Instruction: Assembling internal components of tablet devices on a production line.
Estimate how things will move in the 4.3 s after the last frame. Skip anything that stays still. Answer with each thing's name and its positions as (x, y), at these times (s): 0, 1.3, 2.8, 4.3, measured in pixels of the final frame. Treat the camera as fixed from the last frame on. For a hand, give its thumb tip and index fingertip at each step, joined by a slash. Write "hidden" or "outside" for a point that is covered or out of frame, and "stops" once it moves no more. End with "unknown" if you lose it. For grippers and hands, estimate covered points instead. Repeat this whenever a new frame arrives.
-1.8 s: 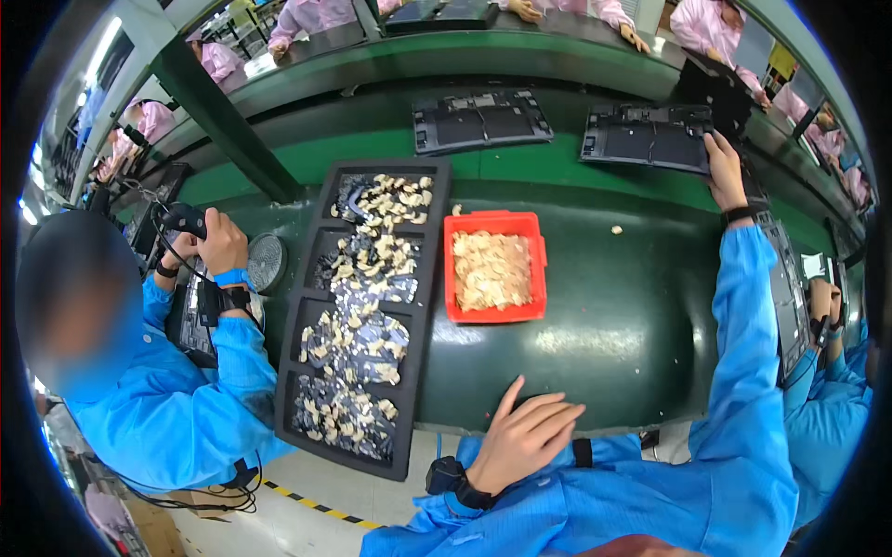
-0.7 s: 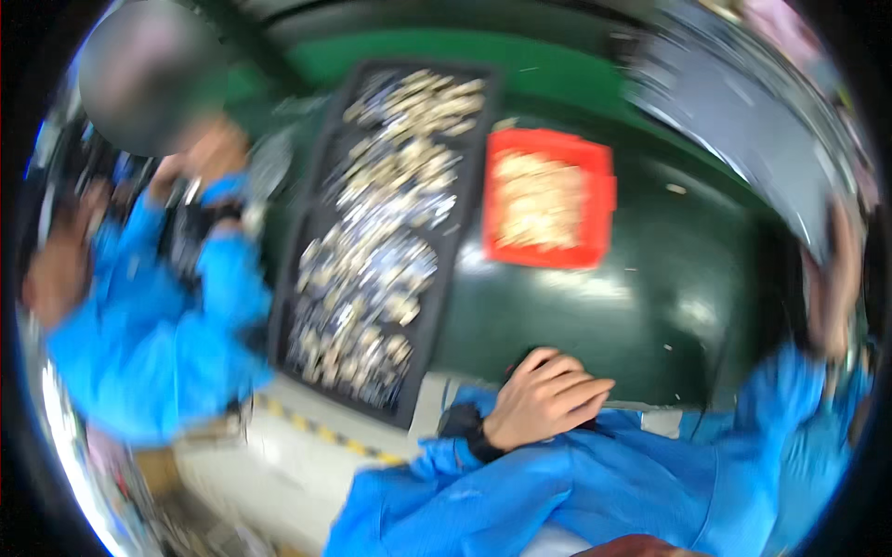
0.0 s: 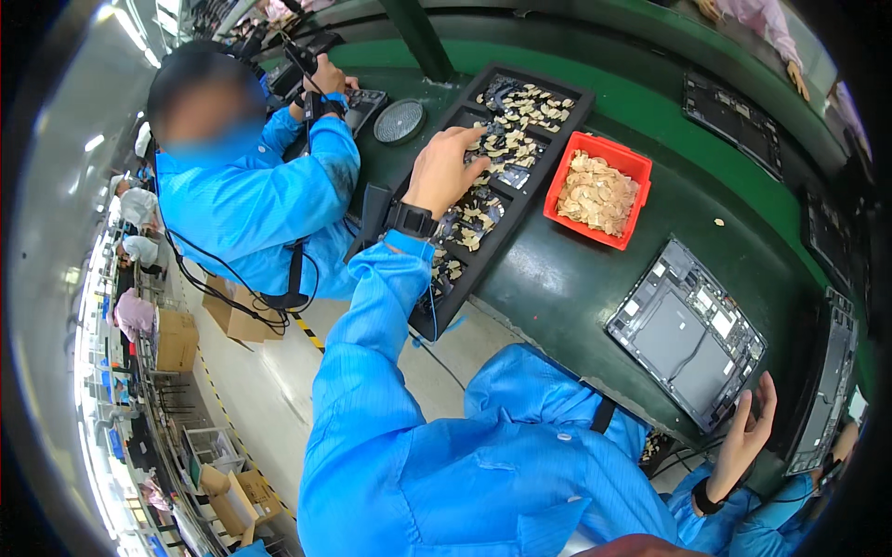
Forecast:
small black flex cable: hidden (509, 165) (667, 357) (642, 323)
left hand: (483, 157)/(482, 134) (505, 177)/(503, 157) (656, 355)/(672, 334) (629, 265)/(633, 250)
right hand: (749, 393)/(764, 375) (738, 391)/(742, 377) (665, 369)/(664, 348) (652, 352)/(654, 321)

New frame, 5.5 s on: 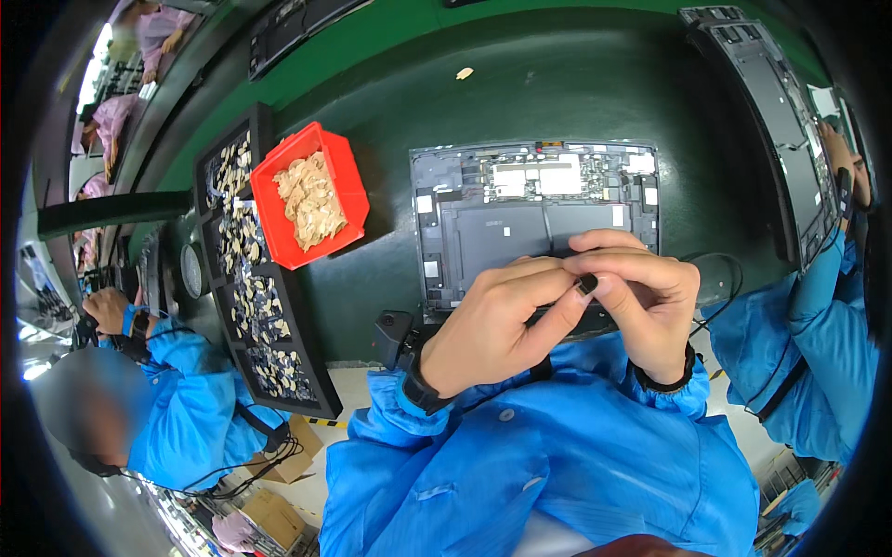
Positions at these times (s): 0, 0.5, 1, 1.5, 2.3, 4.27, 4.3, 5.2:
open tablet chassis: (535, 223) (535, 223) (560, 285) (558, 296) (563, 292) stops
small black flex cable: (587, 283) (640, 267) (652, 258) (597, 240) (587, 245) (632, 241) stops
left hand: (582, 300)/(583, 286) (624, 299)/(621, 273) (543, 279)/(538, 206) (556, 295)/(577, 244) (556, 298)/(574, 253) (619, 274)/(622, 253) (616, 276)/(619, 256) (618, 263)/(626, 247)
right hand: (588, 282)/(580, 252) (624, 275)/(628, 249) (650, 263)/(650, 241) (612, 244)/(613, 232) (601, 247)/(602, 237) (649, 213)/(650, 176) (653, 211)/(655, 175) (658, 215)/(656, 190)

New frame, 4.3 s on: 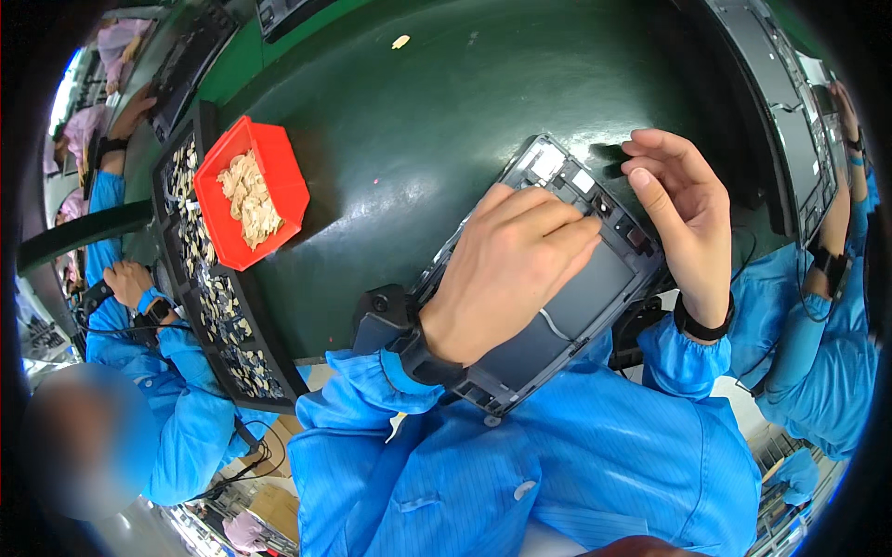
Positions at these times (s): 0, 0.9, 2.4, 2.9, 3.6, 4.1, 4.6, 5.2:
open tablet chassis: (537, 276) (539, 269) (525, 268) (514, 271) outside outside stops
open tablet chassis: (290, 13) (290, 13) (290, 13) (290, 13) (290, 13) (260, 10) outside (510, 174)
small black flex cable: (605, 212) (607, 210) (606, 189) hidden hidden hidden hidden hidden
left hand: (589, 252)/(591, 230) (591, 238)/(598, 219) (615, 285)/(601, 207) (587, 351)/(614, 269) (448, 333)/(440, 310) (446, 316)/(444, 306) (367, 360)/(353, 354) (231, 244)/(219, 229)
right hand: (629, 177)/(630, 136) (636, 182)/(632, 154) (615, 196)/(617, 178) (626, 210)/(631, 211) unknown

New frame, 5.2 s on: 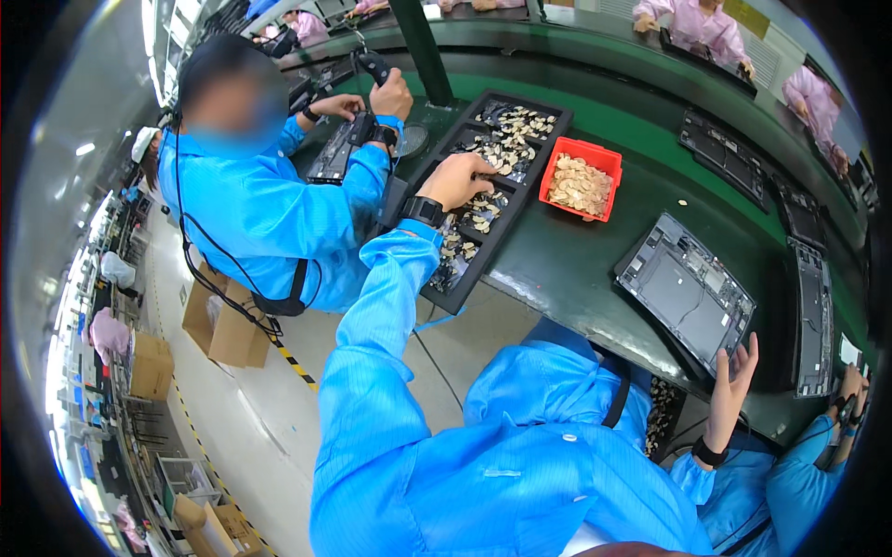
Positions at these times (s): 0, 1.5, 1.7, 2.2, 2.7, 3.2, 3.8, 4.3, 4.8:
open tablet chassis: (686, 292) (686, 292) (686, 292) (686, 292) (686, 292) (686, 292) (686, 292) (668, 339) (665, 337)
small black flex cable: hidden (655, 281) (650, 283) (652, 289) (647, 288) (652, 258) (741, 341) (715, 359) (697, 327)
left hand: (492, 185)/(492, 170) (647, 291)/(652, 269) (640, 289)/(648, 269) (603, 223)/(611, 209) (635, 291)/(647, 271) (604, 218)/(599, 200) (693, 328)/(711, 292) (667, 338)/(696, 306) (666, 341)/(690, 322)
right hand: (726, 352)/(749, 334) (655, 301)/(652, 286) (650, 301)/(647, 284) (651, 287)/(647, 271) (649, 302)/(643, 285) (654, 291)/(654, 265) (723, 335)/(730, 317) (715, 362)/(716, 358) (702, 331)/(704, 326)

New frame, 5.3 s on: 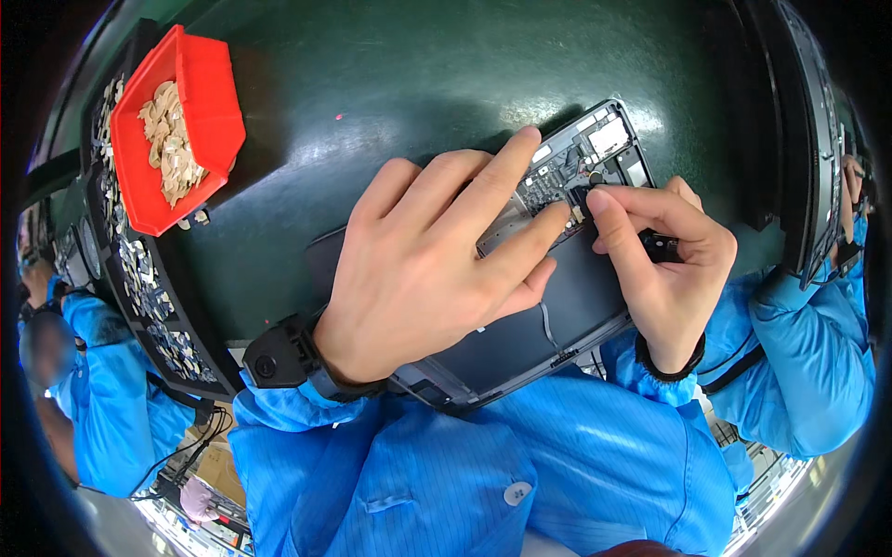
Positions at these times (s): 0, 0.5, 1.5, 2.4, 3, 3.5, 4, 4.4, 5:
open tablet chassis: (519, 258) (520, 259) (514, 268) (546, 264) (544, 259) (540, 258) (521, 253) (500, 250) (536, 265)
small black flex cable: (581, 199) (579, 201) (583, 201) (645, 212) (643, 216) (645, 212) (636, 193) hidden hidden
left hand: (519, 262)/(552, 212) (521, 263)/(553, 211) (538, 243)/(557, 201) (618, 246)/(634, 223) (618, 247)/(638, 224) (616, 243)/(638, 219) (619, 263)/(630, 209) (599, 308)/(614, 234) (627, 374)/(684, 297)
right hand: (596, 205)/(600, 194) (591, 208)/(596, 196) (592, 206)/(594, 193) (688, 189)/(664, 210) (677, 198)/(661, 203) (665, 198)/(651, 202) (650, 195)/(647, 189) (647, 186)/(649, 191) (741, 246)/(735, 242)

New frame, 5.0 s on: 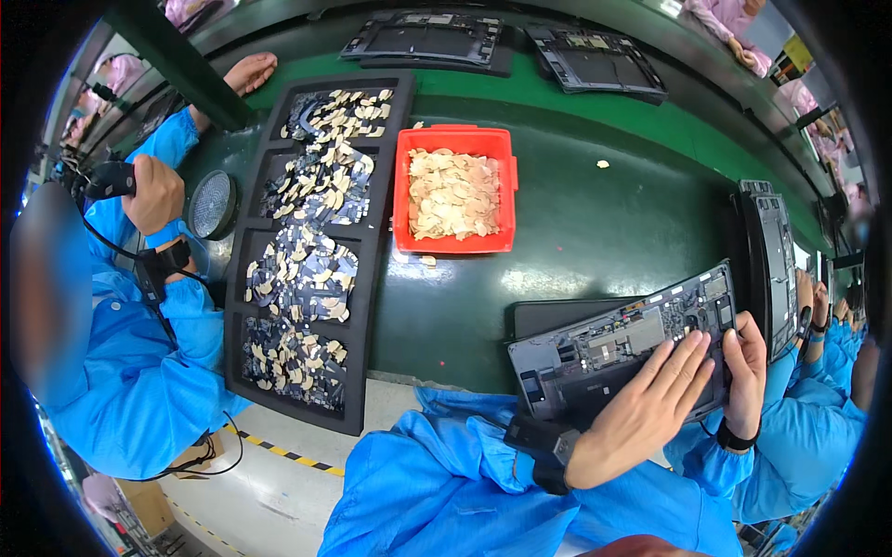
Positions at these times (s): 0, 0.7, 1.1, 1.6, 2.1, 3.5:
open tablet chassis: (627, 355) (760, 93) (721, 84) (709, 90) (663, 95) (663, 95)
open tablet chassis: (596, 63) (596, 63) (596, 63) (596, 63) (567, 58) (661, 254)
left hand: (676, 412)/(703, 358) (569, 372)/(575, 327) (551, 361)/(556, 346) (551, 359)/(557, 343) (555, 357)/(559, 341) (515, 401)/(530, 392)
right hand: (727, 333)/(724, 332) (814, 119)/(809, 105) (775, 92)/(768, 98) (764, 97)/(763, 101) (615, 44)/(633, 55) (788, 269)/(789, 234)

